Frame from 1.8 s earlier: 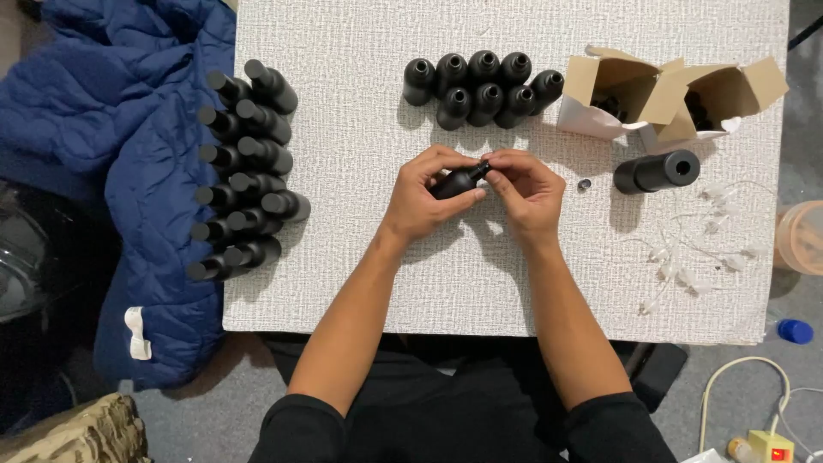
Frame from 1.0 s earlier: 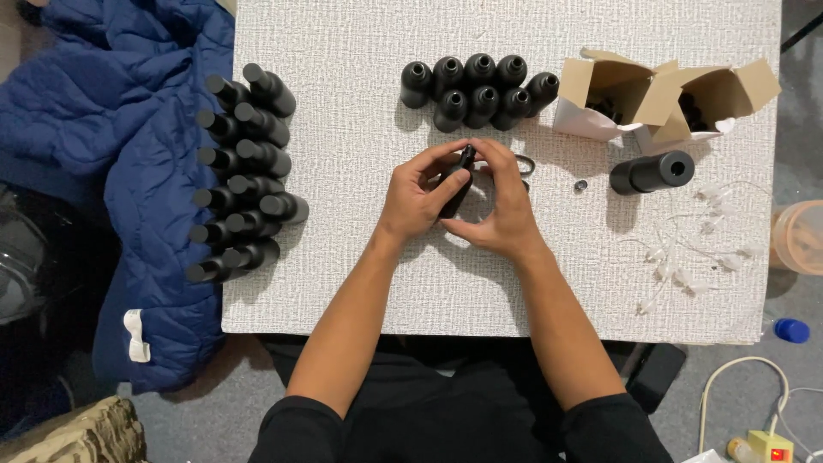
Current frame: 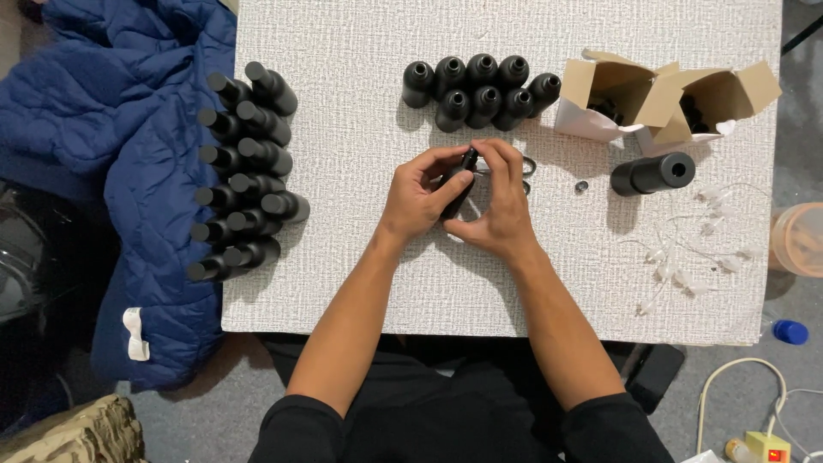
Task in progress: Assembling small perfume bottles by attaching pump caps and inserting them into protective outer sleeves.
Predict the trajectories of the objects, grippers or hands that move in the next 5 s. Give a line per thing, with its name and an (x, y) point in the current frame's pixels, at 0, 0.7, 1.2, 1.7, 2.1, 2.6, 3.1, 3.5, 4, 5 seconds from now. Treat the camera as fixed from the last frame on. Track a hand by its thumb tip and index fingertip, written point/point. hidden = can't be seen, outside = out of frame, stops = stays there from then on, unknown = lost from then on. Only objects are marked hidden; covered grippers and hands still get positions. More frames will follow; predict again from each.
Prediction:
black perfume bottle with pump: (458, 186) (457, 189) (456, 189) (455, 190) (459, 180) (448, 176) stops
left hand: (471, 175)/(469, 147) (472, 177)/(465, 144) (471, 177)/(463, 143) (471, 178)/(463, 145) (475, 184)/(464, 141) (475, 197)/(457, 148) (475, 198)/(452, 153) (475, 193)/(458, 155) (456, 167)/(455, 158) (424, 144)/(448, 154)
right hand: (441, 211)/(473, 143) (434, 217)/(469, 151) (432, 216)/(469, 152) (433, 214)/(467, 154) (439, 206)/(480, 142) (492, 174)/(490, 164) (490, 169)/(485, 162) (489, 170)/(485, 161) (487, 185)/(481, 162) (479, 176)/(478, 162)

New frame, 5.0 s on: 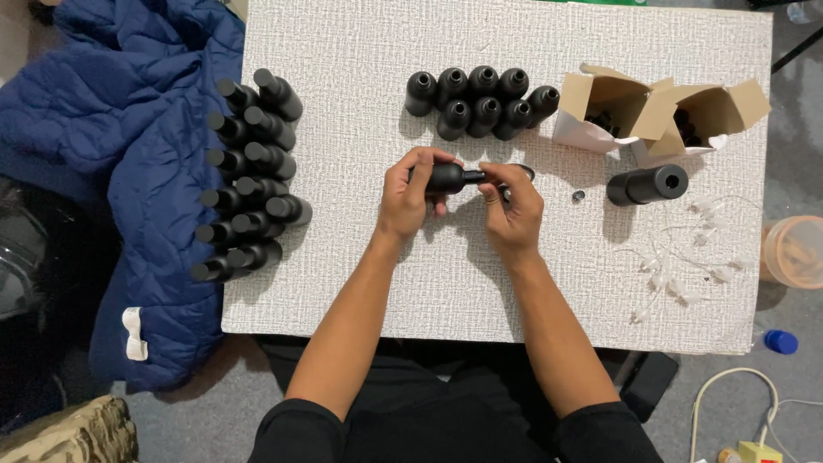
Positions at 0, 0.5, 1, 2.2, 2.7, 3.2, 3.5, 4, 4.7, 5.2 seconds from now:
black perfume bottle with pump: (444, 179) (454, 182) (454, 185) (469, 185) (468, 199) (465, 198) (466, 201) (453, 186) (451, 180) (449, 171)
left hand: (427, 150)/(450, 160) (462, 186)/(457, 144) (470, 197)/(457, 145) (477, 188)/(463, 168) (478, 208)/(463, 181) (476, 208)/(458, 181) (476, 209)/(460, 182) (479, 203)/(470, 169) (479, 200)/(468, 162) (473, 181)/(457, 152)
right hand: (480, 182)/(478, 168) (494, 175)/(490, 156) (499, 175)/(492, 164) (440, 219)/(497, 142) (442, 215)/(482, 153) (439, 218)/(481, 155) (439, 221)/(479, 158) (509, 176)/(498, 155) (503, 172)/(493, 166) (461, 201)/(489, 143)

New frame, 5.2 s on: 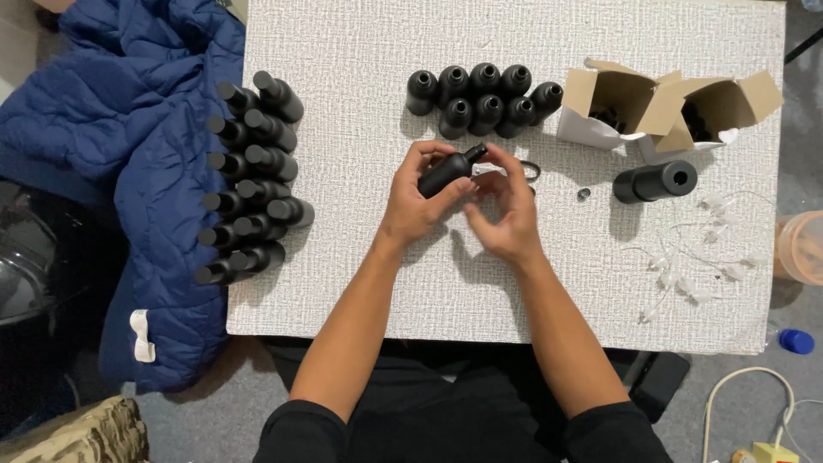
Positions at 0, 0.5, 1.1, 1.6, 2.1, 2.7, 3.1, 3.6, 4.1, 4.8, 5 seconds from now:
black perfume bottle with pump: (449, 172) (460, 186) (459, 195) (458, 198) (459, 181) (304, 177) (297, 184) stops
black open-neck perfume bottle: (420, 93) (420, 93) (420, 93) (420, 93) (420, 93) (420, 93) (420, 93) (421, 104) (421, 117) (480, 198) (472, 197)
left hand: (473, 183)/(456, 152) (482, 202)/(458, 166) (480, 203)/(454, 176) (473, 189)/(454, 175) (390, 135)/(424, 143) (415, 135)/(425, 136) (411, 134)/(421, 134) (395, 148)/(397, 136) (377, 154)/(374, 136) (488, 217)/(486, 171) (495, 215)/(490, 171)
right hand: (462, 202)/(489, 143) (441, 215)/(483, 146) (439, 220)/(468, 155) (436, 223)/(468, 154) (451, 201)/(494, 148) (322, 206)/(300, 144) (322, 200)/(309, 180) (417, 95)/(407, 50) (420, 138)/(412, 82) (468, 209)/(496, 177) (473, 208)/(500, 181)

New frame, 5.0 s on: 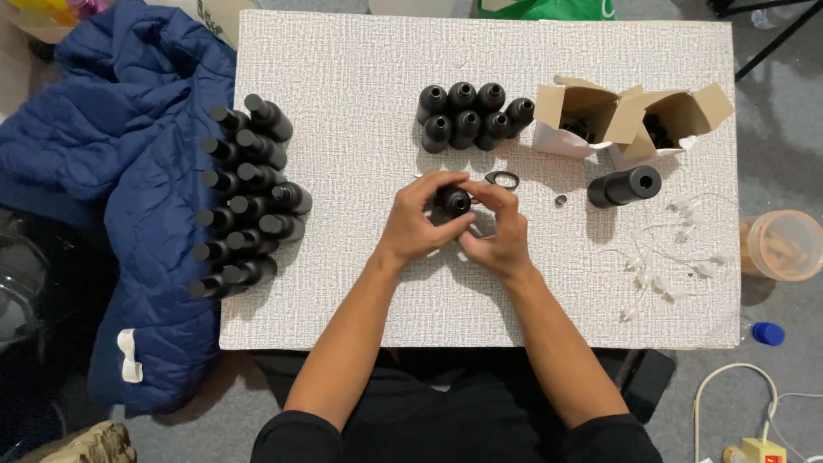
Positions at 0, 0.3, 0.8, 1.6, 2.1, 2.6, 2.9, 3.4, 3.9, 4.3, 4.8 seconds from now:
black open-neck perfume bottle: (454, 202) (451, 201) (449, 199) (447, 198) (448, 199) (447, 199) (446, 200) (447, 185) (447, 184) (448, 185) (403, 177)
clear spray pump with dip tube: hidden hidden hidden (629, 264) (623, 256) (634, 249) (655, 240) (518, 238) (451, 227) (429, 204) (430, 211)
left hand: (476, 217)/(469, 177) (471, 211)/(467, 182) (468, 211)/(466, 183) (467, 210)/(464, 184) (467, 210)/(462, 185) (466, 211)/(463, 185) (468, 217)/(460, 171) (467, 199)/(451, 158) (462, 220)/(460, 202) (430, 207)/(435, 209) (436, 214)/(438, 213)
right hand: (456, 212)/(478, 185) (464, 212)/(481, 190) (634, 236)/(638, 225) (628, 268)/(639, 257) (627, 265)/(637, 254) (637, 257)/(650, 245) (666, 251)/(667, 235) (516, 226)/(521, 215) (450, 241)/(450, 234) (433, 206)/(453, 168) (464, 182)/(465, 170)

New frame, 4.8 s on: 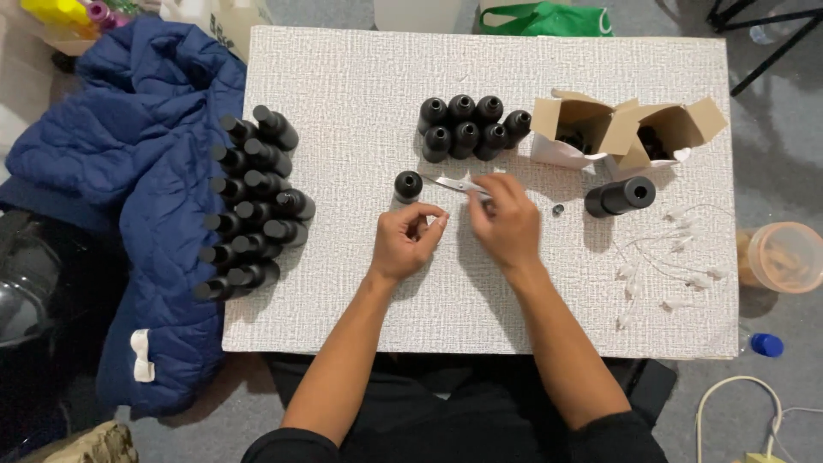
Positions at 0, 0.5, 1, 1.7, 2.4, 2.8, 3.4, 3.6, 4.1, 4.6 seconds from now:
black-handled scissors: (475, 192) (486, 206) (487, 220) (470, 229) stops
clear spray pump with dip tube: (437, 219) (452, 208) stops
left hand: (443, 221)/(446, 220) (457, 204)/(465, 206) (457, 206)/(464, 207) (460, 205)/(464, 211) (462, 202)/(465, 209) (461, 201)/(464, 204) stops
right hand: (471, 192)/(472, 180) (510, 222)/(509, 210) (466, 253)/(478, 235) (457, 254)/(465, 253) stops

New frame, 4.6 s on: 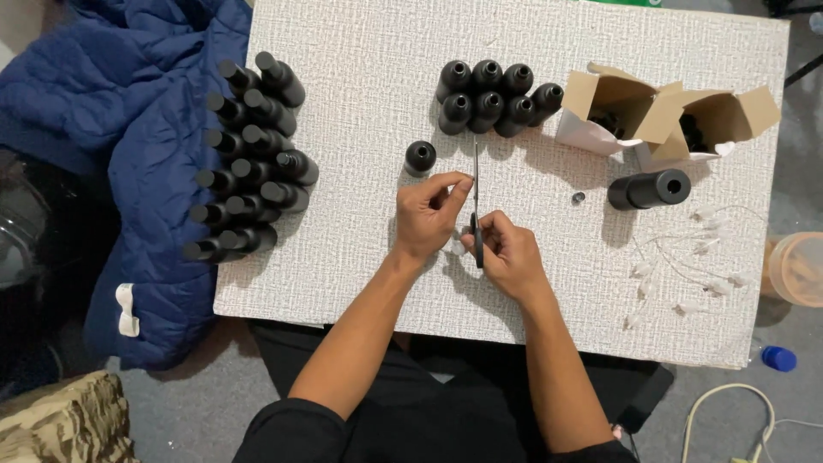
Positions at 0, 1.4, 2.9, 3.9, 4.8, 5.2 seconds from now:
black open-neck perfume bottle: (419, 157) (419, 157) (419, 157) (441, 182) (441, 183) (445, 189)
black-handled scissors: (476, 211) (478, 208) (522, 185) stops
clear spray pump with dip tube: (460, 184) (463, 182) (534, 159) (543, 170) (518, 178) (523, 174)
left hand: (469, 179)/(472, 181) (469, 180)/(474, 180) (433, 172)/(415, 162) (470, 182)/(455, 151) (475, 188)/(452, 158) (479, 195)/(466, 168)
right hand: (460, 238)/(473, 237) (466, 234)/(478, 241) (527, 164)/(536, 150) (545, 183)/(553, 180) (520, 185)/(522, 172) (532, 177)/(532, 163)

